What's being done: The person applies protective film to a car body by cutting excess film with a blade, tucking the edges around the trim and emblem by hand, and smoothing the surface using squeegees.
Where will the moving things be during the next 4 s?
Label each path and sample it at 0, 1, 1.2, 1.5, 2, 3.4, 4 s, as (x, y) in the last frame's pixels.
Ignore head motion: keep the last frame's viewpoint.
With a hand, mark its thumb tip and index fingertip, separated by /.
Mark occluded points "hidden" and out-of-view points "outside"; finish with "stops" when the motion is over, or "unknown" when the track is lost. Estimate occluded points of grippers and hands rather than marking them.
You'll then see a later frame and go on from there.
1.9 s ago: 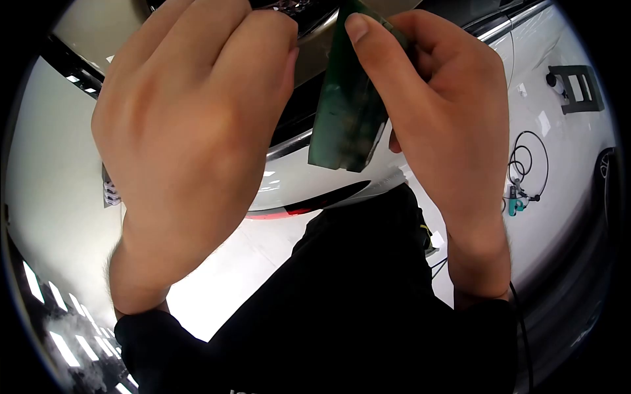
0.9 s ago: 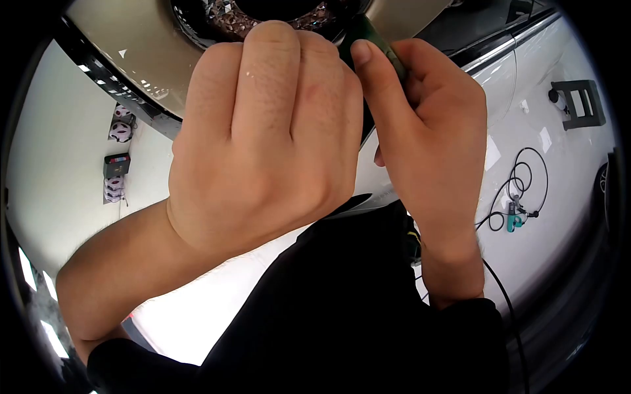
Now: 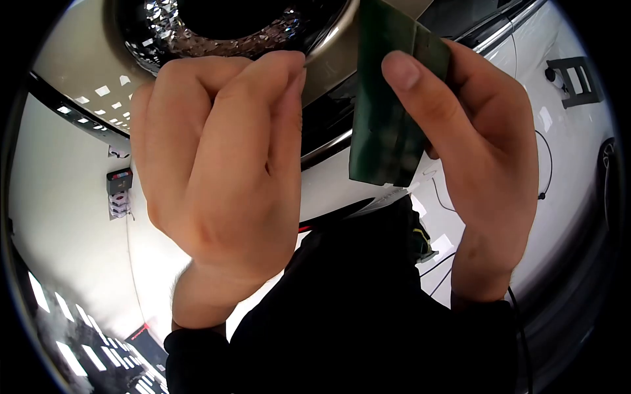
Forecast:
dark green wedge squeegee: (392, 100) (319, 104) (311, 114) (395, 125) (319, 97) (247, 120) (196, 145)
left hand: (273, 80)/(286, 65) (253, 129)/(287, 83) (245, 146)/(284, 99) (234, 140)/(292, 102) (251, 135)/(283, 97) (171, 141)/(191, 79) (111, 132)/(112, 97)
right hand: (385, 61)/(389, 81) (309, 86)/(303, 144) (305, 88)/(290, 149) (400, 59)/(381, 73) (313, 86)/(294, 144) (298, 71)/(246, 149) (263, 75)/(209, 156)

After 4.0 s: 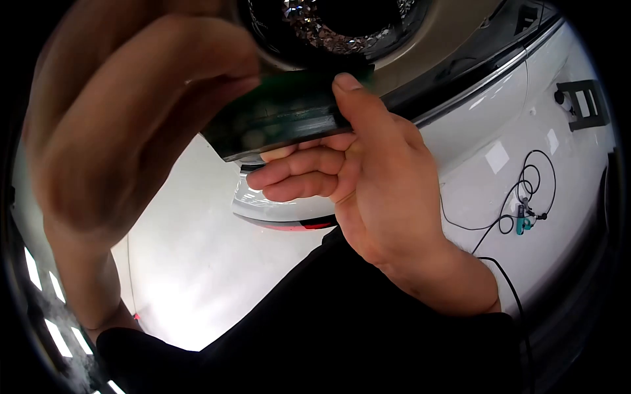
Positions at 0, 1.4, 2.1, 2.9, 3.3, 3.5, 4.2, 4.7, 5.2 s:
dark green wedge squeegee: (288, 113) (232, 76) (306, 224) (288, 75) (307, 101) (306, 115) (348, 127) (445, 115) (378, 141)
left hand: (187, 83)/(212, 43) (178, 72)/(183, 34) (314, 268)/(292, 248) (280, 121)/(257, 52) (307, 153)/(272, 96) (303, 160)/(270, 105) (332, 148)/(297, 111) (435, 138)/(408, 104) (382, 194)/(344, 131)
right hand: (357, 67)/(287, 130) (300, 74)/(192, 107) (301, 272)/(317, 195) (263, 189)/(287, 78) (300, 199)/(317, 93) (314, 194)/(328, 94) (375, 176)/(354, 99) (463, 152)/(443, 87) (369, 175)/(374, 109)

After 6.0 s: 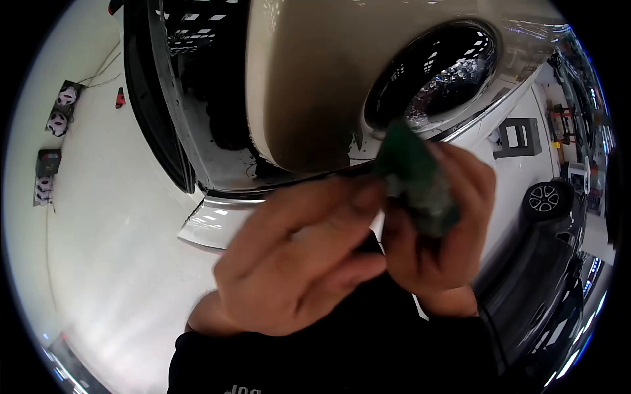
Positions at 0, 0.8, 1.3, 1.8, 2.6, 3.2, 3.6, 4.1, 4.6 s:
dark green wedge squeegee: (416, 177) (340, 227) (350, 187) (389, 144) (323, 207) (278, 187) (295, 251) (297, 218) (289, 203)
left hand: (376, 255)/(368, 185) (338, 263)/(319, 227) (363, 248)/(352, 234) (328, 245)/(313, 165) (237, 229)/(242, 231) (244, 232)/(247, 235) (246, 240)/(245, 222) (314, 262)/(265, 221) (285, 248)/(266, 202)
right hand: (379, 194)/(427, 133) (326, 247)/(337, 195) (347, 217)/(381, 191) (337, 148)/(374, 140) (289, 189)/(310, 199) (273, 173)/(264, 191) (283, 245)/(296, 231) (280, 218)/(297, 166) (280, 196)/(280, 177)

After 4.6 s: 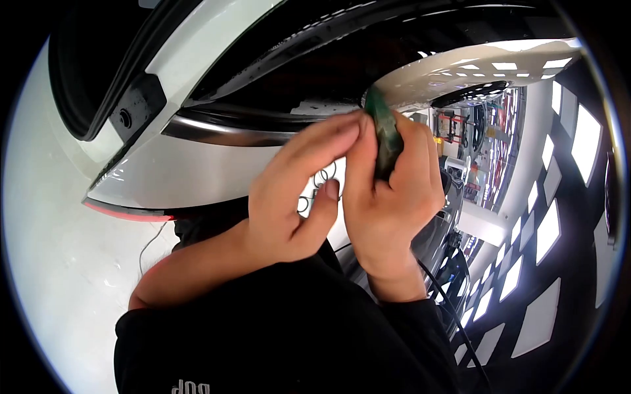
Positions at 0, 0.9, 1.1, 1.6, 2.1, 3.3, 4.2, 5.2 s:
dark green wedge squeegee: (385, 133) (434, 130) (420, 131) (426, 128) (433, 141) (391, 137) (400, 128) (469, 122)
left hand: (332, 181)/(358, 127) (358, 207)/(400, 123) (337, 199)/(393, 119) (333, 207)/(400, 121) (326, 216)/(396, 125) (302, 214)/(355, 121) (319, 213)/(364, 113) (431, 164)/(466, 125)
right hand: (362, 126)/(384, 110) (411, 115)/(431, 98) (395, 120)/(421, 101) (401, 122)/(425, 100) (405, 126)/(424, 109) (374, 132)/(390, 120) (376, 117)/(390, 117) (472, 136)/(473, 139)

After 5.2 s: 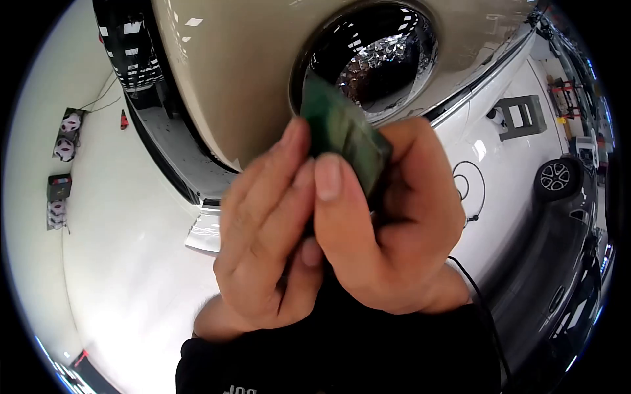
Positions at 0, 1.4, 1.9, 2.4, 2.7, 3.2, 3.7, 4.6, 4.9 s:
dark green wedge squeegee: (343, 136) (507, 70) (329, 272) (381, 305) (386, 322) (370, 337) (389, 308) (385, 250) (291, 254)
left hand: (293, 223)/(305, 158) (328, 162)/(319, 70) (341, 289)/(344, 235) (370, 320)/(389, 297) (375, 333)/(407, 313) (360, 346)/(389, 332) (390, 315)/(410, 300) (400, 254)/(407, 234) (313, 248)/(316, 237)
right hand: (309, 172)/(343, 165) (512, 69)/(507, 31) (411, 203)/(409, 197) (396, 258)/(399, 262) (388, 262)/(390, 262) (388, 272)/(388, 273) (411, 268)/(417, 268) unknown

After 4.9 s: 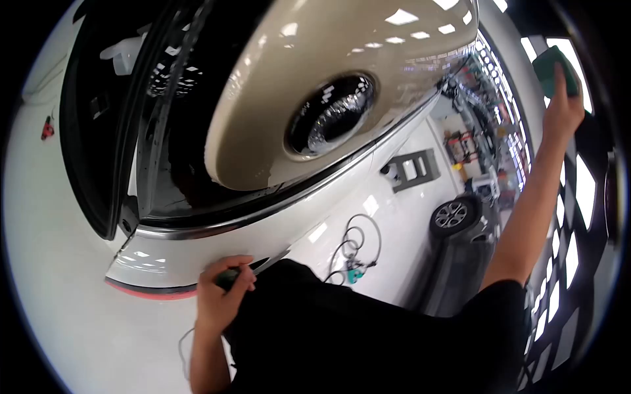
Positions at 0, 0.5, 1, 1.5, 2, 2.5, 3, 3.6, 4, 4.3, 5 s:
flat teal-green squeegee: (555, 73) (358, 29) (421, 82) (431, 95) (434, 116) (421, 106) (408, 111) (407, 141) (413, 110) (418, 82) (407, 150)
left hand: (249, 271)/(251, 261) (240, 269)/(241, 260) (241, 266)/(242, 259) (240, 266)/(241, 260) (239, 263)/(240, 257) (240, 263)/(242, 258) (242, 263)/(244, 259) stops
right hand: (556, 67)/(560, 61) (356, 80)/(313, 65) (428, 77)/(396, 57) (433, 85)/(405, 71) (434, 112)/(417, 101) (405, 139)/(386, 129) (415, 111)/(395, 105) (418, 141)/(408, 133) (412, 131)/(403, 124) (413, 91)/(411, 77) (412, 146)/(405, 138)

